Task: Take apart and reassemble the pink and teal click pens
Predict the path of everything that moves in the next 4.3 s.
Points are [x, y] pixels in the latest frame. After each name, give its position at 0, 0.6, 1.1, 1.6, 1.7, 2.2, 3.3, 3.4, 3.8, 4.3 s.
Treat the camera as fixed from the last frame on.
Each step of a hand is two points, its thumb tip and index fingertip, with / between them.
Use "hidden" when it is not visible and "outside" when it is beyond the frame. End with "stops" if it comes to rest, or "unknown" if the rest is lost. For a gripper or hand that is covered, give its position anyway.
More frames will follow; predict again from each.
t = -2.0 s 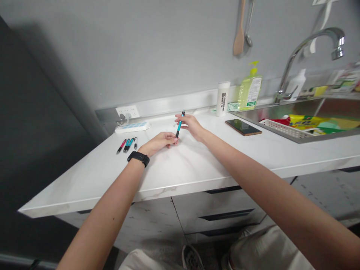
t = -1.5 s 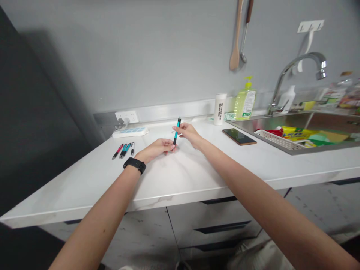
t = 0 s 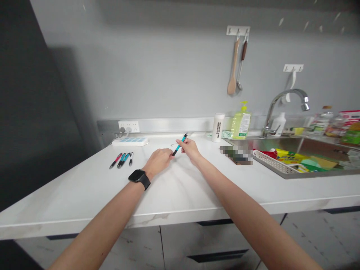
teal click pen: [179, 146] [180, 145] [184, 151] [176, 155] [179, 157] [179, 158] [185, 158] [187, 155] [178, 149] [182, 157]
left hand: [173, 157]/[173, 158] [168, 151]/[160, 165] [165, 156]/[158, 165] [163, 159]/[156, 162] stops
right hand: [175, 139]/[183, 144] [180, 138]/[186, 134] [180, 140]/[181, 138] [180, 145]/[183, 143] [181, 150]/[183, 147] [188, 155]/[189, 152] [189, 151]/[186, 146] [189, 151]/[187, 145] [189, 152]/[187, 145] [184, 146]/[184, 144]

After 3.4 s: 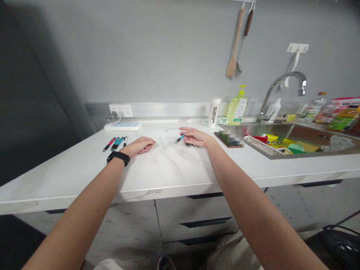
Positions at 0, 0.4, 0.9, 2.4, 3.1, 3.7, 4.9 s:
teal click pen: [181, 139] [172, 132] [176, 141] [175, 139] [183, 141] [183, 143] hidden
white click pen barrel: [125, 141] [125, 141] [125, 141] [125, 141] [124, 140] [124, 139] [160, 136]
left hand: [156, 144]/[149, 147] [156, 143]/[149, 147] [157, 143]/[149, 148] [157, 144]/[150, 147] [134, 134]/[132, 138] [128, 146]/[123, 145] [137, 137]/[142, 138]
right hand: [183, 134]/[181, 129] [183, 135]/[181, 129] [179, 130]/[178, 128] [180, 143]/[180, 139] [186, 137]/[187, 135] [182, 138]/[182, 137] [171, 133]/[168, 129]

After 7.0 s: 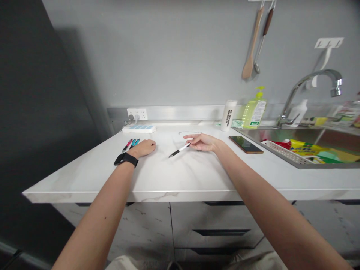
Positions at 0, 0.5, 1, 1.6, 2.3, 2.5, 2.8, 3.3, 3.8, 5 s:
white click pen barrel: [183, 148] [187, 145] [189, 141] [187, 144] [180, 139] [193, 139] [179, 144] [179, 142] [181, 137] [186, 137]

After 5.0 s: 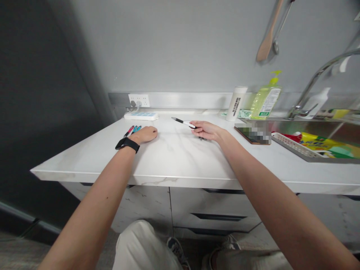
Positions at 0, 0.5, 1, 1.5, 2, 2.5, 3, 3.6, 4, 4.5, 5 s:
white click pen barrel: [188, 124] [181, 127] [178, 126] [178, 126] [179, 126] [180, 125] [180, 126] [180, 128] [178, 129] [179, 127] [182, 125]
left hand: [155, 136]/[155, 139] [172, 129]/[172, 129] [168, 127]/[168, 124] [168, 127]/[167, 128] [169, 127]/[169, 129] [171, 129]/[170, 126] [173, 125]/[171, 123] [175, 129]/[173, 130] [174, 130]/[173, 131] [175, 130]/[173, 132] [176, 132]/[173, 136]
right hand: [192, 125]/[191, 123] [190, 128]/[188, 124] [188, 128]/[187, 125] [187, 127]/[188, 123] [185, 128]/[184, 127] [185, 127]/[184, 124] [185, 129]/[184, 125] [185, 130]/[184, 126] [184, 130]/[182, 127] [184, 128]/[182, 124] [188, 121]/[187, 118]

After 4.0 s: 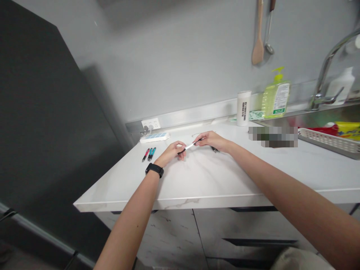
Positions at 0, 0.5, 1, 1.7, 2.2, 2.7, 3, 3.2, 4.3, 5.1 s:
white click pen barrel: [191, 146] [191, 143] [194, 141] [200, 143] [195, 141] [192, 146] [193, 149] [193, 145] [198, 148] [190, 144]
left hand: [186, 148]/[186, 148] [188, 147]/[186, 149] [189, 149]/[187, 153] [182, 156]/[183, 155] [181, 151]/[178, 153] [177, 149]/[173, 153] stops
right hand: [196, 146]/[194, 143] [196, 143]/[194, 140] [198, 136]/[197, 133] [203, 139]/[202, 136] [201, 141]/[201, 137] [199, 146]/[198, 142] stops

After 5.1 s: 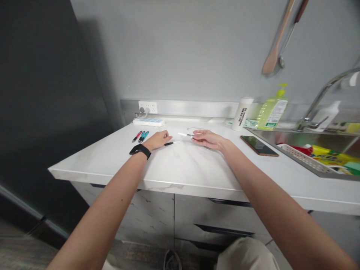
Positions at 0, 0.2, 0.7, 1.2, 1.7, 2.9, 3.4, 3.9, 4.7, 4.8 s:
white click pen barrel: [185, 135] [185, 134] [190, 142] [183, 143] [183, 143] [183, 143] [183, 143] [183, 143] [180, 149] [178, 147]
black pen grip section: [168, 144] [168, 144] [169, 144] [172, 137] [179, 137] [179, 138] [173, 138] [172, 140] [167, 142] [167, 142]
thin white ink refill: [178, 142] [177, 141] [178, 141] [181, 133] [191, 128] [194, 130] [195, 143] hidden hidden hidden
left hand: [172, 137]/[168, 140] [172, 138]/[168, 140] [173, 138]/[169, 140] [174, 138]/[174, 139] [182, 137]/[181, 138] [183, 141]/[183, 142] [174, 140]/[174, 142] [174, 142]/[175, 143] [167, 139]/[164, 142] [167, 140]/[163, 143]
right hand: [194, 138]/[194, 134] [194, 140]/[193, 135] [193, 139]/[193, 134] [188, 144]/[187, 142] [187, 128]/[186, 130] [192, 129]/[190, 131] [193, 136]/[192, 132] [192, 140]/[189, 141] [181, 151]/[178, 147] [184, 151]/[178, 148]

